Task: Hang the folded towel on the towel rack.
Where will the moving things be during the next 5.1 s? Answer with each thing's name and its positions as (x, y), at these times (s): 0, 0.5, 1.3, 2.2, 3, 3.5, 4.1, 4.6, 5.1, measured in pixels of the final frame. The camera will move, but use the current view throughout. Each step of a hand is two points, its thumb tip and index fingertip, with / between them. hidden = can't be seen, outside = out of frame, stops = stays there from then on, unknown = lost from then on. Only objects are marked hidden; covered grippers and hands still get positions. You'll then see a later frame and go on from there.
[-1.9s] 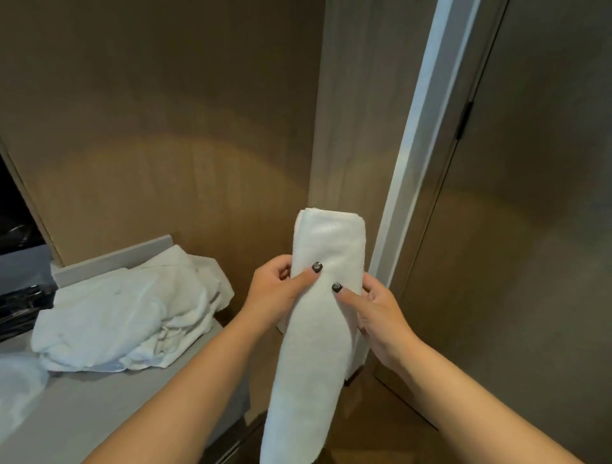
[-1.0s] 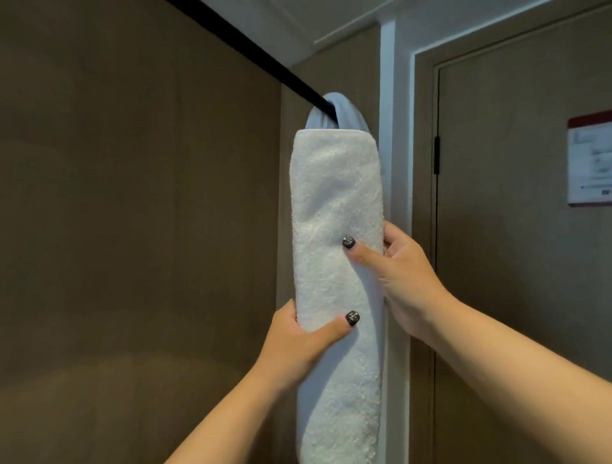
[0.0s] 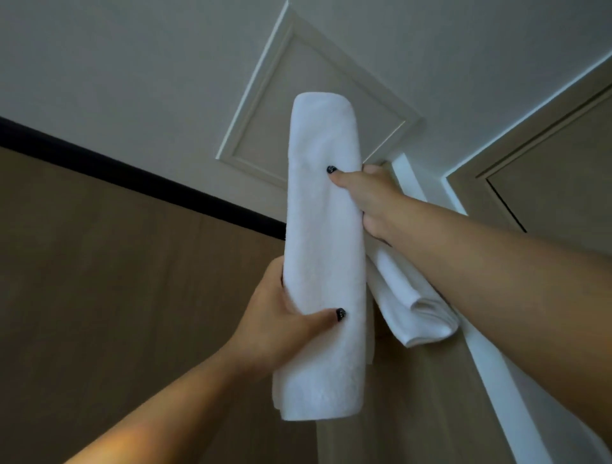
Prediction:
white folded towel: (323, 256) (305, 261) (322, 281) (303, 288) (309, 275) (306, 273) (314, 274) (317, 292) (317, 292)
left hand: (343, 310)/(308, 255) (329, 323)/(310, 284) (313, 300)/(289, 274) (314, 311)/(304, 314) (314, 315)/(299, 305) (309, 313)/(303, 324) (342, 315)/(317, 327) (259, 440)/(216, 410) unknown
right hand: (326, 174)/(330, 172) (304, 197)/(320, 193) (271, 201)/(285, 233) (307, 220)/(301, 210) (337, 317)/(327, 314) (342, 315)/(338, 317) (363, 325)/(348, 336) (369, 438)/(373, 462) unknown

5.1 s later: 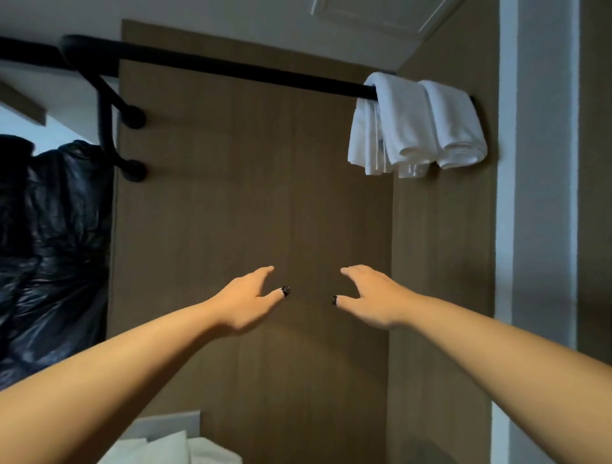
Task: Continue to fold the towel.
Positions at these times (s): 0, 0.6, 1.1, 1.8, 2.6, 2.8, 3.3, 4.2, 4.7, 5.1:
white hand towel: (158, 452) (158, 452) (158, 452) (158, 452) (79, 414) (74, 390) (53, 406) (73, 382) (80, 385) (80, 386)
left hand: (286, 286)/(272, 262) (144, 439)/(143, 388) outside/(44, 438) outside/(79, 460) (76, 427)/(64, 437) (76, 362)/(64, 375) (67, 294)/(70, 303) (97, 295)/(101, 300) (98, 328)/(96, 329) (79, 326)/(86, 328)
right hand: (332, 295)/(340, 265) (195, 440)/(209, 383) outside/(128, 431) outside/(135, 434) (154, 341)/(154, 342) (128, 321)/(142, 322) (103, 316)/(107, 314) (83, 329)/(110, 294) (120, 314)/(129, 320) (146, 315)/(159, 320)

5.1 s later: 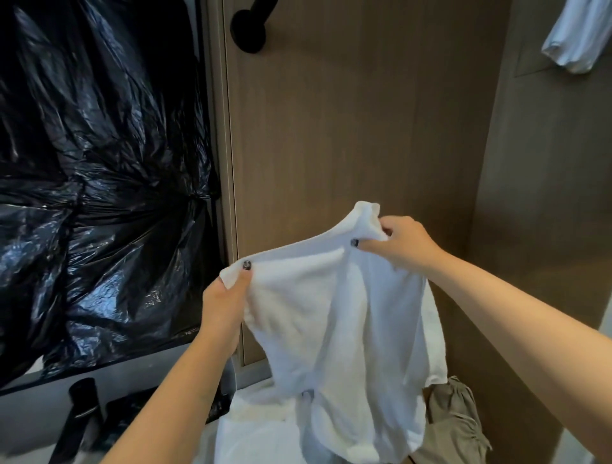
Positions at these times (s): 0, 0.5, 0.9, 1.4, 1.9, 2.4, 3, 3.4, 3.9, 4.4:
white hand towel: (344, 330) (336, 345) (325, 358) (317, 382) (301, 403) (331, 418) (338, 434) (362, 451) outside (371, 448)
left hand: (247, 266)/(250, 267) (239, 252)/(246, 275) (249, 253)/(262, 269) (239, 264)/(257, 281) (182, 320)/(197, 336) (304, 345)/(312, 328) (289, 366)/(295, 341) (317, 358)/(326, 368) (357, 382)/(368, 353) (279, 351)/(279, 352)
right hand: (352, 240)/(371, 245) (370, 270)/(382, 276) (324, 309)/(342, 312) (278, 297)/(279, 273) (314, 332)/(337, 351) (312, 312)/(334, 335) (355, 345)/(379, 369) (354, 364)/(380, 381) (364, 356)/(373, 372) (405, 364)/(418, 374)

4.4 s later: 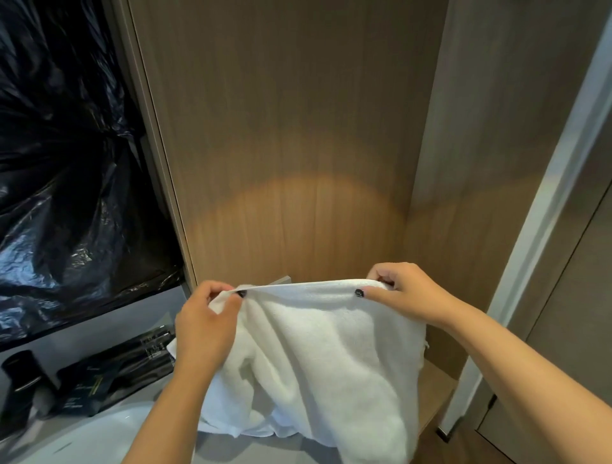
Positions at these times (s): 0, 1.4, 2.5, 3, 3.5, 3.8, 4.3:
white hand towel: (330, 364) (262, 385) (200, 395) (220, 323) (318, 303) (376, 372) outside
left hand: (234, 293)/(233, 294) (212, 294)/(226, 276) (167, 286)/(180, 276) (129, 207)/(132, 175) (167, 179)/(165, 166) (205, 186)/(194, 181) outside
right hand: (358, 288)/(370, 295) (233, 288)/(234, 288) (179, 291)/(192, 299) (282, 332)/(319, 320) (429, 197)/(464, 182) (499, 210)/(520, 200) outside/(361, 450)

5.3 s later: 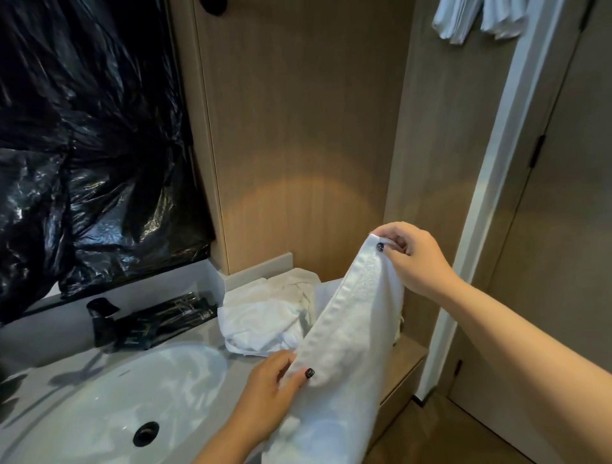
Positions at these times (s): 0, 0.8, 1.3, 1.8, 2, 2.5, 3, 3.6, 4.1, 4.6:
white hand towel: (339, 364) (339, 375) (298, 362) (280, 336) (280, 343) (273, 332) (274, 336) (279, 341) (283, 347) (286, 350)
left hand: (307, 370)/(310, 373) (237, 334)/(241, 349) (223, 312)/(213, 319) (200, 287)/(203, 292) (206, 301)/(206, 300) (255, 308)/(251, 295) (230, 328)/(213, 317) (266, 338)/(255, 321) (281, 388)/(270, 383) (264, 434)/(231, 417)
right hand: (384, 246)/(369, 239) (412, 280)/(400, 276) (374, 284)/(374, 274) (321, 261)/(324, 253) (312, 274)/(316, 269) (268, 296)/(267, 285) (297, 296)/(301, 282) (285, 330)/(295, 307) (291, 388)/(286, 367) (333, 380)/(338, 358)

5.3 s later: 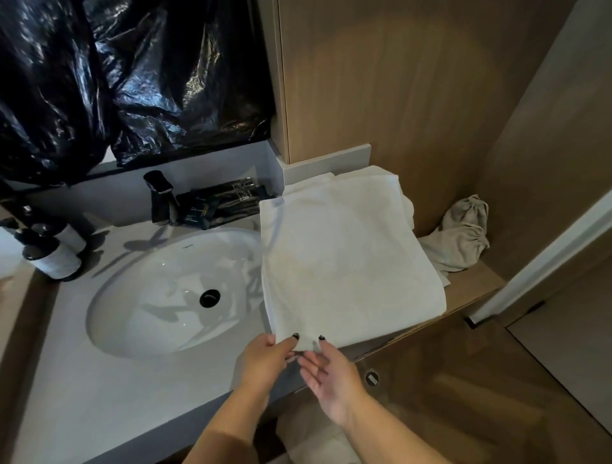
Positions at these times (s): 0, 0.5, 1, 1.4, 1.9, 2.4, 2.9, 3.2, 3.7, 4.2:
white hand towel: (344, 263) (331, 269) (327, 276) (329, 269) (343, 259) (369, 249) (347, 228) (335, 227) (332, 238) (337, 225)
left hand: (294, 338)/(288, 347) (272, 345)/(272, 348) (242, 338)/(241, 338) (228, 314)/(235, 295) (238, 290)/(243, 278) (248, 252)/(249, 257) (240, 211)/(247, 213) (250, 204)/(255, 208) (263, 213)/(270, 214) (243, 201)/(253, 207)
right hand: (314, 344)/(306, 350) (330, 326)/(337, 318) (421, 338)/(426, 336) (451, 342)/(450, 318) (469, 309)/(459, 301) (480, 241)/(483, 242) (435, 189)/(434, 189) (411, 179)/(408, 179) (389, 195)/(386, 196) (416, 186)/(412, 181)

